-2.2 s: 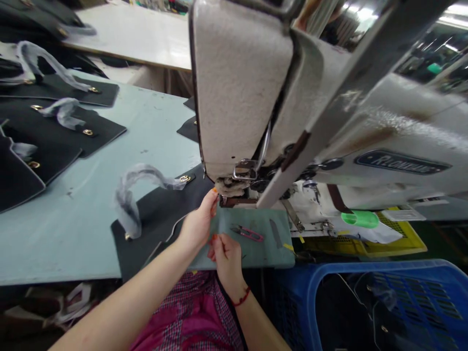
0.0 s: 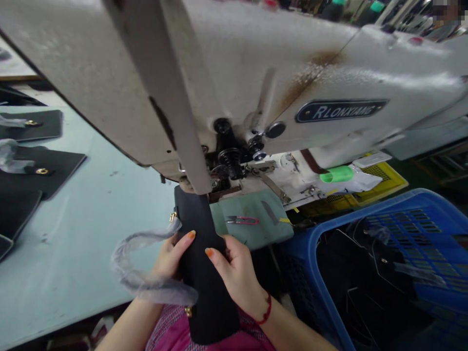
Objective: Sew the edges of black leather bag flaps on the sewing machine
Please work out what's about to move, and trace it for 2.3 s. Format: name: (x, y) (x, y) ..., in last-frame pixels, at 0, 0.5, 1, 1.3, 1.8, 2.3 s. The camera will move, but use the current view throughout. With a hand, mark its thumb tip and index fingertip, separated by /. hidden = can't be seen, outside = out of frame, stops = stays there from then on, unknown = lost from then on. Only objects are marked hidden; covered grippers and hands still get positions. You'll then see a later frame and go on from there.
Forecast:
black leather bag flap with wrapped handle: (205, 265) (202, 269) (203, 266) (203, 257) (198, 244) (193, 227)
left hand: (197, 231)/(197, 227) (197, 233)/(195, 228) (196, 226)/(196, 222) (196, 216)/(196, 212) (193, 201)/(193, 200) (188, 190)/(188, 185)
right hand: (209, 250)/(209, 251) (213, 248)/(221, 267) (211, 239)/(216, 255) (209, 227)/(215, 243) (204, 210)/(210, 225) (200, 199)/(210, 216)

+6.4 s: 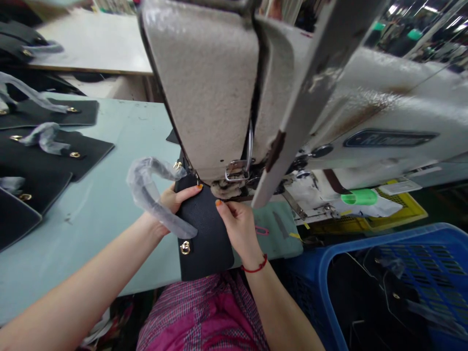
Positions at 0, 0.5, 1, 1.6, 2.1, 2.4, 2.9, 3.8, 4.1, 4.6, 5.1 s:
black leather bag flap with wrapped handle: (204, 213) (205, 211) (205, 207) (203, 202) (201, 200) (203, 210) (205, 212) (205, 210) (204, 202) (205, 192) (196, 192)
left hand: (204, 188)/(199, 177) (204, 199)/(209, 194) (203, 194)/(209, 189) (202, 190)/(208, 184) (205, 197)/(204, 189) (208, 205)/(205, 196) (210, 207)/(205, 198) (211, 206)/(207, 198) (209, 199)/(205, 191) unknown
right hand: (218, 202)/(230, 222) (216, 209)/(228, 227) (216, 208)/(222, 225) (216, 203)/(227, 223) (222, 207)/(221, 216) (232, 199)/(236, 205) (234, 197)/(238, 203) (234, 195)/(236, 204) (232, 199)/(230, 206) (225, 205)/(219, 215) (224, 227)/(212, 228)

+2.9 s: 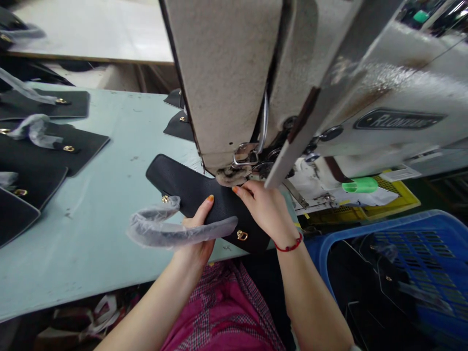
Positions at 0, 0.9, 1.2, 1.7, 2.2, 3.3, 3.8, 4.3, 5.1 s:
black leather bag flap with wrapped handle: (208, 203) (208, 201) (207, 193) (208, 183) (199, 183) (199, 191) (199, 191) (193, 186) (185, 177)
right hand: (237, 187)/(241, 194) (237, 186)/(239, 195) (235, 189)/(233, 197) (229, 196)/(223, 206) (229, 216)/(216, 218) (231, 218)/(227, 236) (230, 215)/(226, 233) (228, 223)/(221, 237) (222, 229)/(217, 243)

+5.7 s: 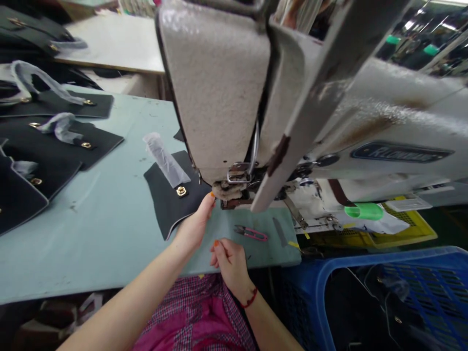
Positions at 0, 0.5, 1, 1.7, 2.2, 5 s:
black leather bag flap with wrapped handle: (177, 203) (170, 221) (177, 221) (175, 228) (170, 225) (151, 206)
right hand: (217, 241)/(210, 256) (236, 226)/(228, 227) (213, 204)/(222, 225) (221, 200)/(226, 220) (226, 240)/(227, 256) (223, 217)/(211, 233)

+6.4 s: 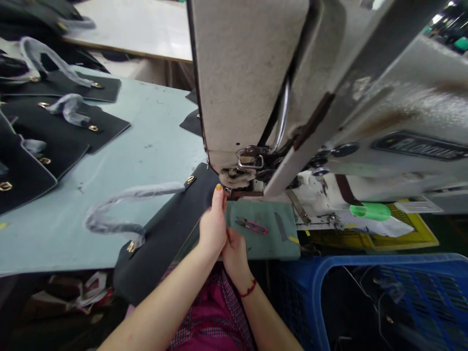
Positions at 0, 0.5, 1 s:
black leather bag flap with wrapped handle: (167, 236) (159, 242) (179, 267)
right hand: (221, 231)/(215, 242) (215, 190)/(211, 211) (217, 195)/(223, 216)

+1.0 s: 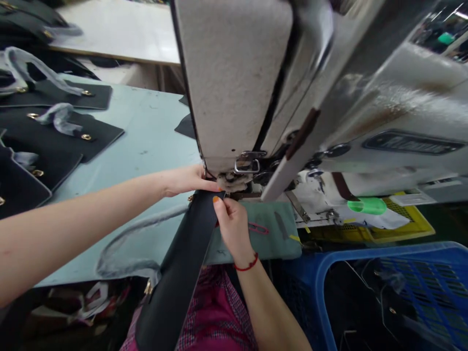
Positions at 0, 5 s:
black leather bag flap with wrapped handle: (181, 273) (174, 292)
left hand: (223, 189)/(220, 190) (172, 245)/(161, 206)
right hand: (216, 199)/(222, 219) (214, 268)/(201, 252)

